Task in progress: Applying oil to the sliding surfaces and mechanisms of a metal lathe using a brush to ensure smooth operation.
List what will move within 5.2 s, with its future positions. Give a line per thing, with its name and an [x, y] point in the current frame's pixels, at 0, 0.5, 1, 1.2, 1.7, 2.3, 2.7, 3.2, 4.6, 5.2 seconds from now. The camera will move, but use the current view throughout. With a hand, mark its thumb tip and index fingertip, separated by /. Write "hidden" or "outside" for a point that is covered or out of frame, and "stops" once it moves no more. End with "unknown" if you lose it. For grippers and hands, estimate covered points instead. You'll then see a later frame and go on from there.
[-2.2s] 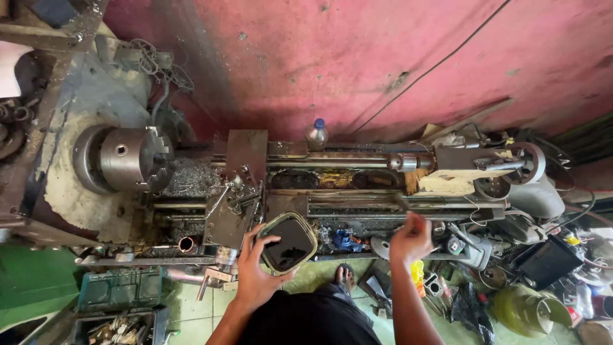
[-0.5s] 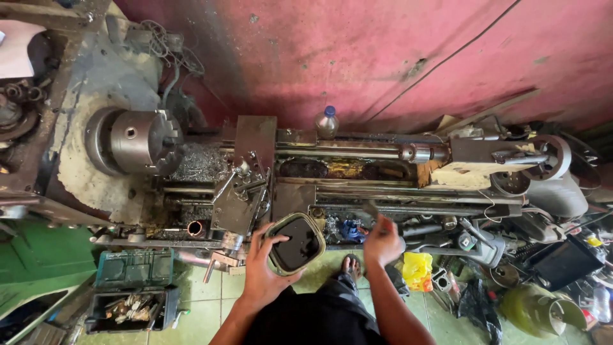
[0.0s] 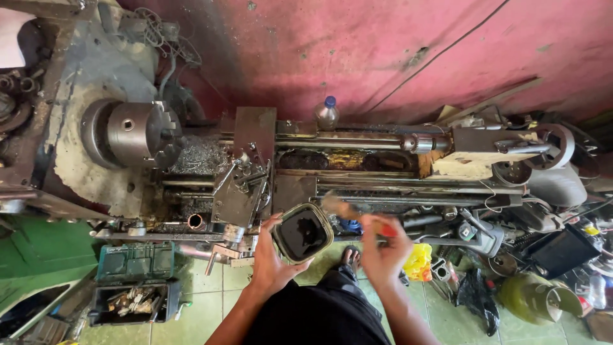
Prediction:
paintbrush with red handle: [356, 216] [340, 223] [372, 218] [366, 204] [363, 203] [335, 197] [375, 202] [356, 204] [351, 203] [402, 204]
left hand: [312, 262]/[275, 217] [310, 259]/[283, 218] [309, 253]/[281, 215] [305, 254]/[279, 218] [302, 253]/[275, 218] [302, 254]/[276, 220] [301, 254]/[273, 221] [300, 256]/[275, 219] [312, 253]/[283, 217] [309, 253]/[284, 218]
right hand: [367, 218]/[367, 217] [352, 219]/[350, 222] [387, 218]/[387, 218] [378, 204]/[381, 208] [363, 197]/[361, 201] [333, 192]/[333, 196] [378, 199]/[377, 202] [355, 200]/[354, 202] [353, 205]/[348, 206] [407, 200]/[406, 203]

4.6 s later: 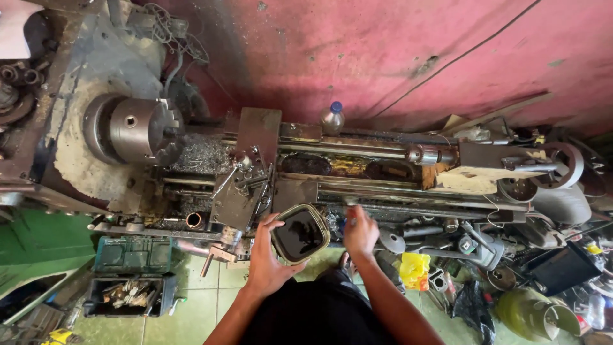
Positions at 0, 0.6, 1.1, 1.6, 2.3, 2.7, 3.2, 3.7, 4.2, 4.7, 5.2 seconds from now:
paintbrush with red handle: [351, 210] [403, 214] [345, 233] [342, 233] [382, 214] [392, 212] [337, 211] [406, 215] [370, 213] [406, 227] [392, 212]
right hand: [353, 212]/[348, 213] [408, 211]/[407, 214] [354, 236]/[354, 238] [340, 233]/[341, 231] [395, 214]/[396, 217] [398, 214]/[395, 215] [337, 213]/[335, 211] [411, 230]/[401, 222] [371, 216]/[372, 212] [416, 226]/[413, 221] [391, 205]/[391, 209]

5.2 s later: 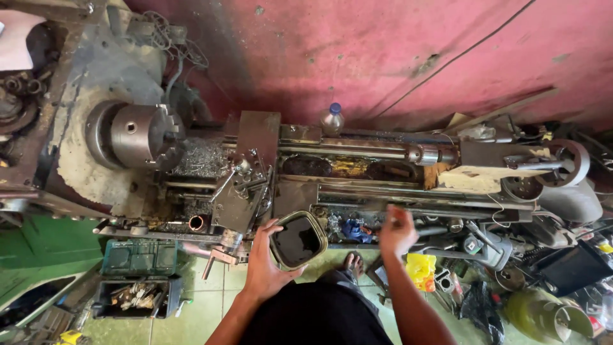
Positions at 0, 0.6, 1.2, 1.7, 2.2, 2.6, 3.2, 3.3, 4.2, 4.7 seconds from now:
square plastic oil container: [298, 241] [294, 244] [295, 243] [300, 244] [307, 247] [315, 226] [318, 222] [322, 225] [312, 188] [306, 198]
paintbrush with red handle: [394, 213] [358, 209] [364, 210] [339, 212] [339, 216] [379, 210] [367, 211] [365, 211] [347, 211] [352, 205]
left hand: [304, 266]/[281, 228] [301, 269]/[277, 230] [301, 269]/[278, 230] [307, 270]/[282, 231] [315, 272]/[291, 233] [325, 252]/[298, 214] [332, 247]/[301, 214] [332, 246]/[305, 217] [322, 207]/[295, 186] [319, 216]/[292, 200]
right hand: [393, 206]/[393, 210] [350, 209]/[347, 207] [363, 217]/[359, 212] [338, 215]/[337, 209] [340, 219]/[337, 213] [378, 217]/[376, 215] [338, 226]/[335, 227] [347, 228]/[339, 220] [347, 216]/[344, 211] [349, 214]/[346, 211]

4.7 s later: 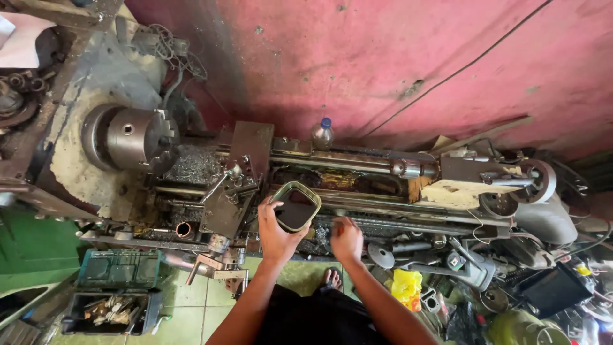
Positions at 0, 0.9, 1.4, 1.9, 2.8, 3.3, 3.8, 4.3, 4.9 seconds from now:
paintbrush with red handle: [339, 218] [338, 233] [330, 208] [337, 205] [342, 229] [336, 223] [336, 225] [343, 221] [362, 224]
right hand: [336, 226]/[334, 223] [335, 237]/[333, 232] [326, 209]/[326, 206] [343, 202]/[343, 201] [352, 229]/[354, 230] [335, 221]/[337, 220] [332, 223]/[334, 222] [340, 218]/[342, 219] [358, 228]/[358, 227]

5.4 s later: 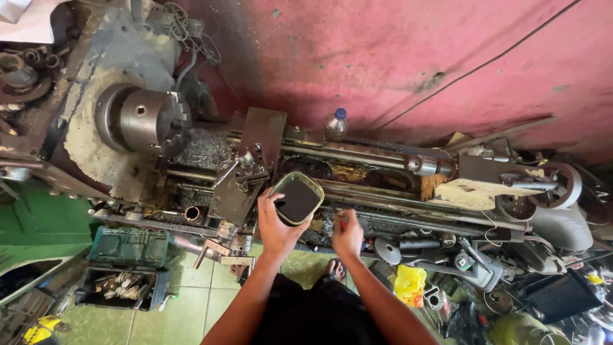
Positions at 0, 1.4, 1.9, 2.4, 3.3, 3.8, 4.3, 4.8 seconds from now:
square plastic oil container: [297, 199] [309, 198] stops
paintbrush with red handle: [339, 215] [350, 219] [406, 231] [353, 225] [381, 238] [372, 237] [366, 227] [363, 224]
left hand: [308, 217]/[281, 200] [319, 217]/[294, 198] [317, 217]/[292, 199] [322, 219]/[298, 199] [325, 218]/[300, 198] [325, 218]/[299, 199] stops
right hand: [334, 219]/[337, 215] [351, 222]/[354, 220] [406, 234]/[410, 236] [354, 225]/[359, 226] [382, 241]/[385, 247] [373, 241]/[375, 245] [363, 236]/[366, 236] [363, 230]/[365, 229]

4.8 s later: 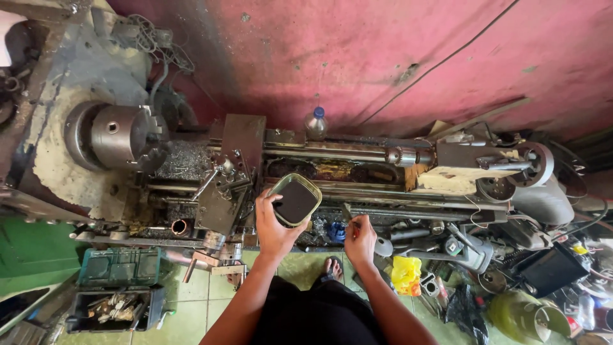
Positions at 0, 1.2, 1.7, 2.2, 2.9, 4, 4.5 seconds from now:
square plastic oil container: [295, 200] [288, 202] [290, 199] [297, 201] [285, 198] stops
paintbrush with red handle: [351, 218] [396, 219] [363, 201] [324, 201] [351, 203] [328, 210] [351, 214]
left hand: [306, 217]/[279, 201] [300, 218]/[273, 202] [300, 218]/[272, 197] [308, 219]/[278, 197] [297, 215]/[267, 195] stops
right hand: [352, 225]/[354, 223] [392, 227]/[393, 225] [359, 203]/[358, 201] [324, 202]/[326, 200] [364, 206]/[370, 208] [326, 221]/[326, 216] [349, 215]/[351, 216]

